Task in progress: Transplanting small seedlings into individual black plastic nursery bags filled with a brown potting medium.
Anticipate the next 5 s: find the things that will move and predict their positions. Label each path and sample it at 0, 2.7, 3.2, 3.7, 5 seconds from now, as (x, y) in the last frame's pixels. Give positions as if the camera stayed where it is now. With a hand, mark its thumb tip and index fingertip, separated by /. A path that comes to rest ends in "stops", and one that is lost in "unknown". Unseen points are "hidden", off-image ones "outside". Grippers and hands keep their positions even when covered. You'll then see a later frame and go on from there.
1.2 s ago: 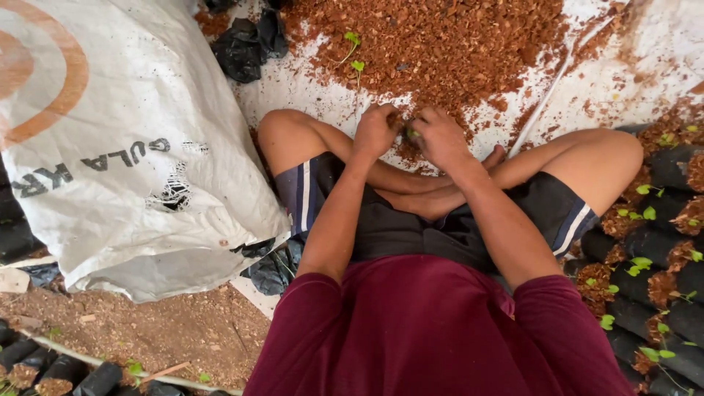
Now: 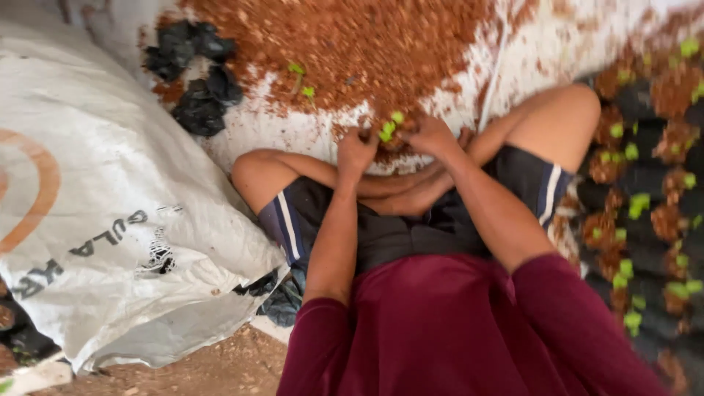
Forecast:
filled black nursery bag with seedling: (389, 136) outside outside hidden hidden
right hand: (397, 138)/(412, 130) outside unknown

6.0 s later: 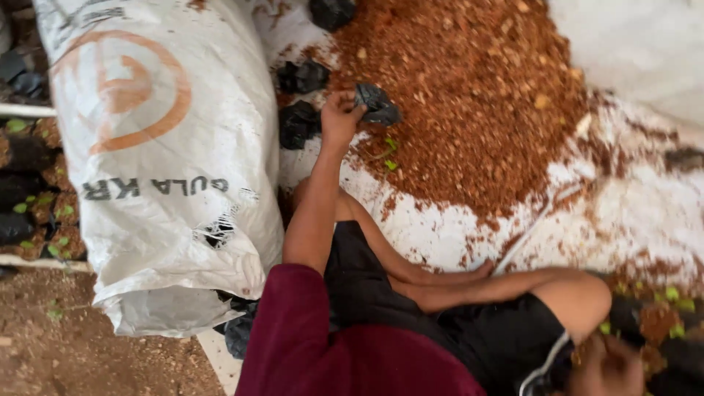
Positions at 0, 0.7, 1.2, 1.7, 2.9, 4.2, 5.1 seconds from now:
black plastic nursery bag: (377, 106) (431, 227) (426, 223) (430, 228) (423, 234) (418, 231) (414, 221)
left hand: (364, 111)/(354, 101) (426, 229)/(432, 219) (422, 229)/(424, 222) (423, 234)/(429, 223) (415, 234)/(416, 227) (423, 227)/(429, 225) (465, 176)/(446, 138)

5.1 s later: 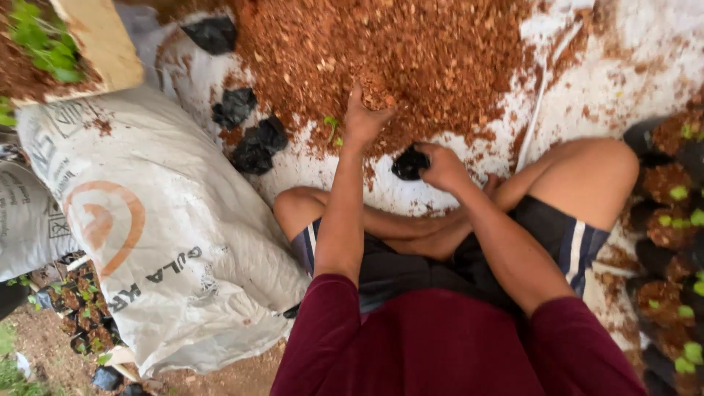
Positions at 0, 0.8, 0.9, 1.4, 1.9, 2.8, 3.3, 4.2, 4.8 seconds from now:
black plastic nursery bag: (410, 164) (423, 168) (421, 165) (421, 170) (420, 168) (422, 168) (413, 169) (420, 174) (429, 171)
left hand: (398, 109)/(363, 81) (415, 175)/(423, 173) (414, 175)/(419, 175) (446, 137)/(405, 104) (431, 146)/(411, 117) (412, 166)/(409, 152) (402, 169)/(402, 160) (394, 151)/(422, 116) (419, 176)/(424, 156)
right hand: (422, 174)/(416, 152) (425, 176)/(415, 161) (428, 176)/(415, 159) (431, 179)/(426, 168) (431, 174)/(429, 161) (430, 175)/(427, 156) (427, 175)/(428, 166) (433, 186)/(439, 172) (437, 179)/(436, 167)

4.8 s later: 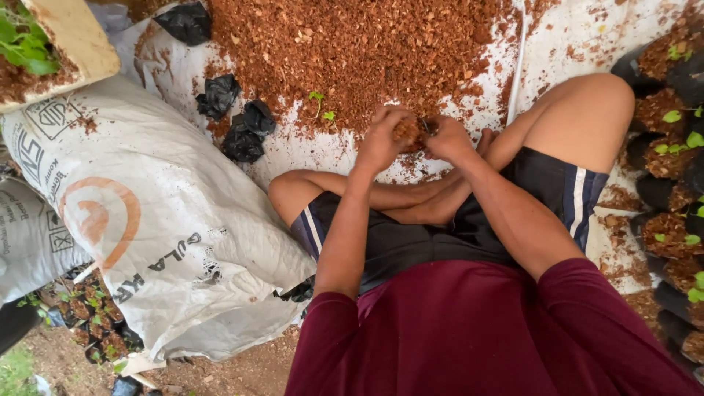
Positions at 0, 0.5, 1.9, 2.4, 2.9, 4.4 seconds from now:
black plastic nursery bag: (419, 133) (416, 137) (388, 157) (388, 157) (397, 149) (401, 156)
small green seedling: (317, 99) (317, 99) (362, 108) (390, 138) hidden (403, 146)
left hand: (410, 139)/(413, 117) (399, 144)/(399, 123) (369, 150)/(369, 127) (385, 146)/(383, 141) (376, 160)/(377, 154) (404, 172)/(387, 136)
right hand: (429, 140)/(426, 129) (428, 141)/(425, 132) (376, 140)/(383, 118) (391, 146)/(392, 131) (419, 159)/(406, 136) (414, 164)/(419, 145)

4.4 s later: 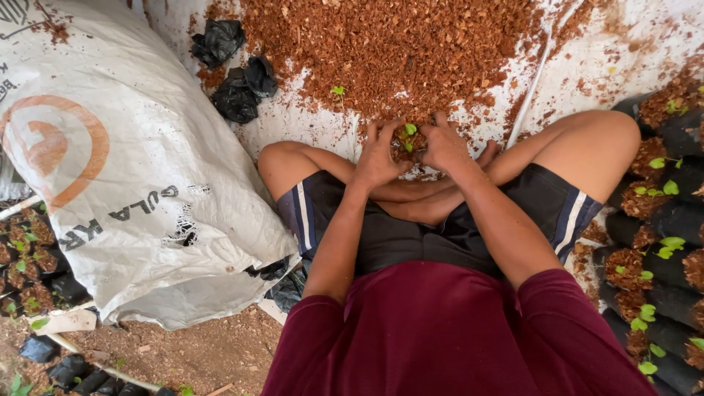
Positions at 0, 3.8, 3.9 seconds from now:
black plastic nursery bag: (409, 144) outside hidden
left hand: (411, 160)/(402, 120) (405, 181)/(409, 175) (414, 186)/(416, 179)

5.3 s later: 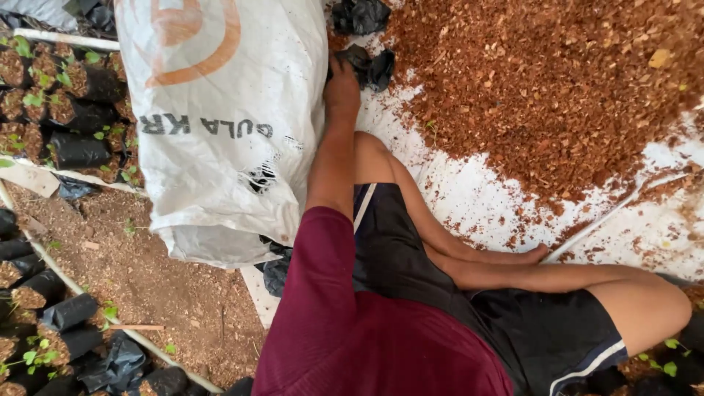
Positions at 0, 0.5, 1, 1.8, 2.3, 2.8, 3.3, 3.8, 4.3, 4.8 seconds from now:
black plastic nursery bag: (350, 64) (463, 122) (498, 192) (499, 193) (506, 201) (510, 203) (491, 202) (494, 210) (495, 206) (486, 195)
left hand: (349, 78)/(344, 58) (458, 123)/(449, 113) (492, 186)/(483, 167) (489, 201)/(485, 179) (483, 199)/(491, 184) (492, 204)/(494, 198) (471, 198)/(469, 191) (478, 201)/(483, 194) (476, 209)/(480, 211) (470, 183)/(478, 181)

